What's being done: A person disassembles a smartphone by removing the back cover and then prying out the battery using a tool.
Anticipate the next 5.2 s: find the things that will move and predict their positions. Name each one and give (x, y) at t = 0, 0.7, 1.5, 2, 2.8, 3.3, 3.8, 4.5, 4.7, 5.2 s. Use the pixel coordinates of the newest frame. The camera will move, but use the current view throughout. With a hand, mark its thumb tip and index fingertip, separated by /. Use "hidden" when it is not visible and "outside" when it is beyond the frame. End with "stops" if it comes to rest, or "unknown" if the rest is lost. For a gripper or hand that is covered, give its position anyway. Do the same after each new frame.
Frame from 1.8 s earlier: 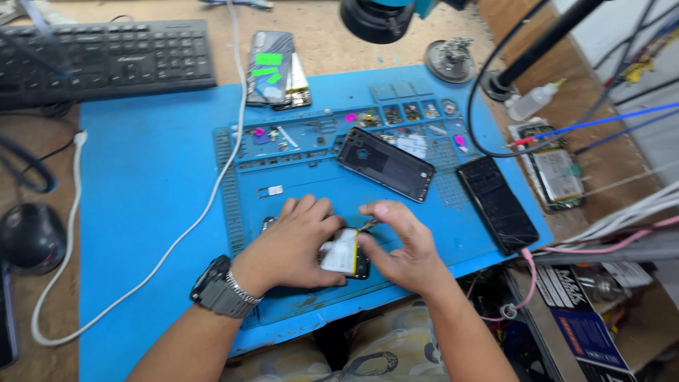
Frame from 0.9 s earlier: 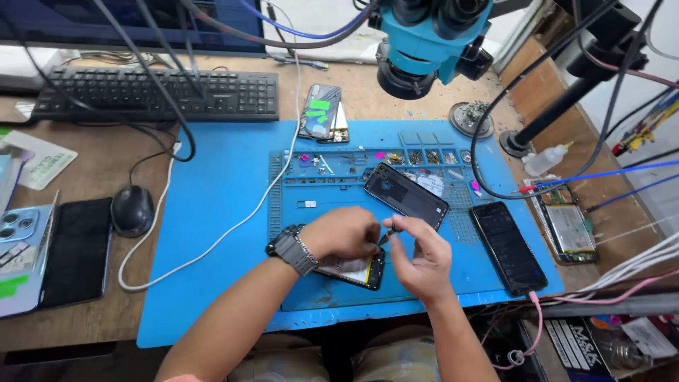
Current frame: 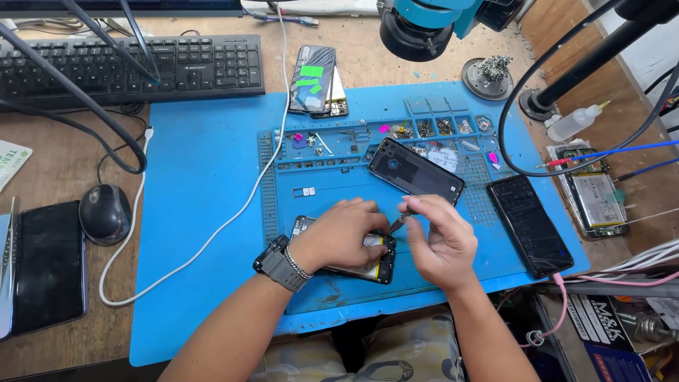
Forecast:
precision screwdriver: (400, 221) (469, 235) (481, 230) (437, 230) (414, 232) (411, 239) (421, 235) (423, 228) (436, 226) (451, 230)
left hand: (384, 251)/(385, 235) (388, 220)/(385, 221) (392, 264)/(393, 227) (384, 269)/(385, 234) (384, 270)/(384, 238) (384, 270)/(385, 238) (390, 256)/(391, 244) (392, 258)/(391, 243) (392, 252)/(393, 243) (396, 219)/(396, 216)
right hand: (404, 221)/(409, 204) (458, 237)/(509, 221) (465, 234)/(527, 214) (423, 236)/(479, 211) (410, 242)/(435, 213) (404, 249)/(421, 230) (414, 237)/(428, 223) (419, 239)/(444, 213) (435, 236)/(465, 206) (439, 235)/(490, 216)

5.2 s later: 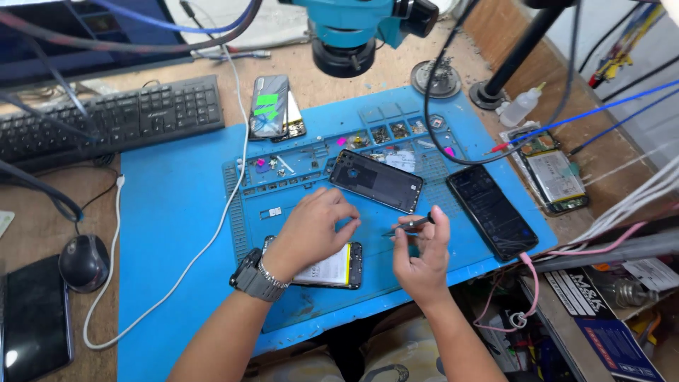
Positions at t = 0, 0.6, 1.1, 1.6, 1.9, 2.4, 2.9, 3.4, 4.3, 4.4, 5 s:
precision screwdriver: (410, 225) (416, 227) (398, 233) (349, 246) (354, 249) (357, 246) (379, 233) (399, 231) (388, 242) stops
left hand: (356, 222)/(357, 220) (357, 247)/(358, 234) (348, 268)/(354, 241) (351, 270)/(349, 245) (346, 268)/(351, 250) (349, 271)/(355, 253) (356, 265)/(355, 255) (363, 203)/(364, 205) (342, 264)/(349, 243) stops
right hand: (401, 232)/(441, 206) (402, 234)/(452, 205) (387, 244)/(430, 206) (351, 258)/(350, 248) (362, 251)/(363, 240) (364, 250)/(365, 234) (386, 243)/(400, 212) (393, 237)/(428, 212) (383, 251)/(422, 216) stops

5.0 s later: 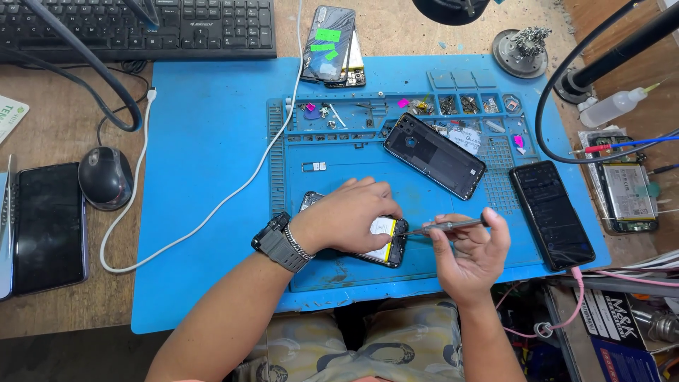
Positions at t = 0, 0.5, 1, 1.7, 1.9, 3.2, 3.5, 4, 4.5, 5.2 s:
precision screwdriver: (446, 226) (412, 235) (417, 233) (467, 223) (469, 224) (457, 224) (415, 244) (425, 240) (440, 238) (463, 222)
left hand: (389, 239)/(398, 219) (387, 243)/(394, 234) (387, 242)/(393, 236) (398, 237)/(394, 240) (401, 229)/(397, 233) (397, 243)/(402, 223) (395, 240)/(397, 230) (397, 246)/(398, 238) (398, 249)/(402, 235) (401, 230)/(398, 231)
right hand: (436, 233)/(492, 208) (406, 242)/(416, 233) (416, 236)/(428, 220) (464, 232)/(507, 209) (446, 231)/(504, 215) (436, 234)/(504, 203) (413, 260)/(418, 250) (435, 249)/(445, 239) (450, 247)/(466, 233) (455, 228)/(507, 209)

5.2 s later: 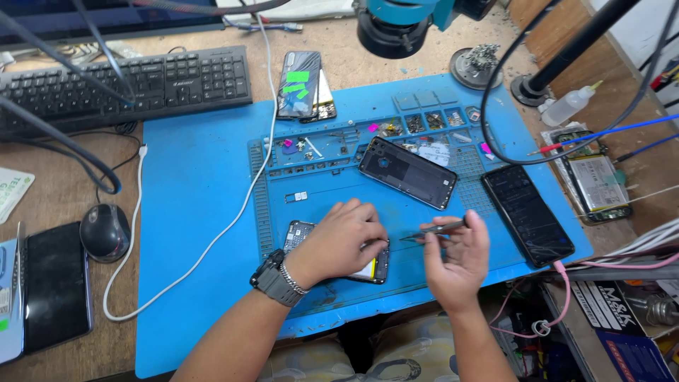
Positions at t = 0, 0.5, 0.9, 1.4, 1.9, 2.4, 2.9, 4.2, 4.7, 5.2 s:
precision screwdriver: (438, 229) (438, 226) (437, 231) (413, 241) (377, 261) (384, 257) (404, 248) (431, 235) (429, 239) (395, 269)
left hand: (380, 244)/(378, 245) (398, 185)/(397, 188) (379, 245)/(379, 229) (372, 249)/(373, 234) (372, 269)/(375, 263) (371, 270)/(377, 262) (375, 267)/(374, 264) (383, 253)/(383, 238) (380, 253)/(380, 237) (380, 259)/(378, 254)
right hand: (433, 236)/(474, 212) (426, 234)/(472, 207) (421, 240)/(473, 204) (406, 254)/(440, 220) (377, 271)/(380, 259) (390, 261)/(393, 248) (408, 258)/(426, 229) (413, 246)/(463, 206) (414, 245)/(464, 208) (390, 280)/(398, 276)

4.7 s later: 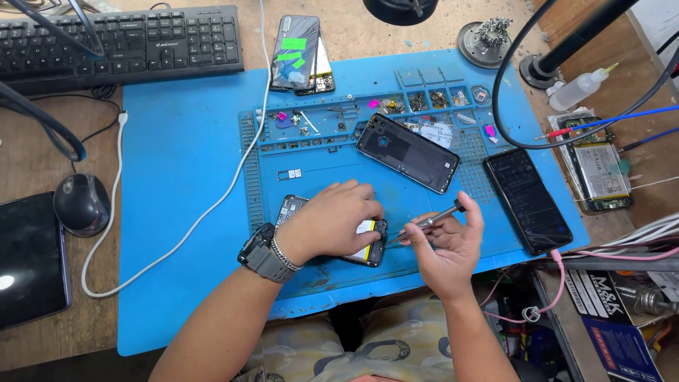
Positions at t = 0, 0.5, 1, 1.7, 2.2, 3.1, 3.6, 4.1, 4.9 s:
precision screwdriver: (429, 223) (394, 253) (392, 250) (399, 248) (443, 215) (433, 220) (419, 231) (387, 278) (391, 280)
left hand: (377, 236)/(378, 220) (377, 242)/(375, 237) (376, 256)/(376, 249) (381, 259)/(381, 253) (381, 229)/(382, 231) (380, 242)/(377, 228) (376, 244)/(376, 228) (368, 257)/(368, 254) (373, 282)/(369, 275)
right hand: (413, 228)/(467, 192) (388, 265)/(398, 261) (408, 256)/(402, 243) (407, 256)/(417, 229) (422, 222)/(472, 199) (412, 231)/(472, 192) (400, 249)/(454, 197) (386, 288)/(399, 280) (399, 289)/(404, 266)

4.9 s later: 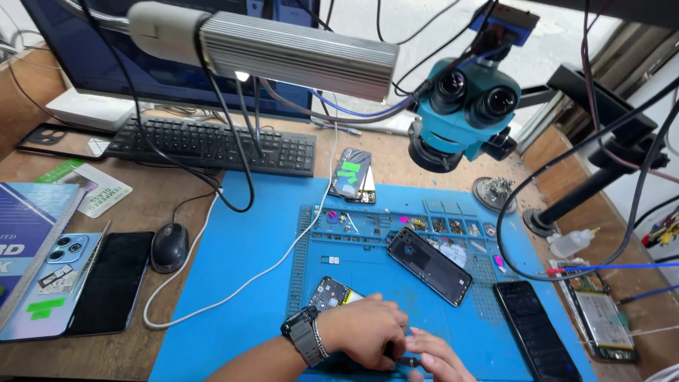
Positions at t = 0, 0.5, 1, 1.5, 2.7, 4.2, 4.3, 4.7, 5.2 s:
precision screwdriver: (411, 362) (403, 355) (409, 359) (466, 346) (418, 318) (423, 333) (423, 334) (384, 337) hidden
left hand: (390, 368)/(387, 362) (393, 369)/(389, 358) (391, 370)/(386, 356) (394, 369)/(390, 366) (391, 331)/(393, 320) (381, 347)/(393, 336) (381, 348)/(393, 336) (382, 351)/(368, 350) (383, 354)/(363, 353)
right hand: (416, 375)/(424, 348) (418, 370)/(418, 348) (418, 365)/(420, 343) (465, 349)/(492, 329) (426, 323)/(431, 311) (415, 343)/(453, 307) (413, 344)/(452, 307) (397, 372)/(388, 361) (403, 362)/(397, 349)

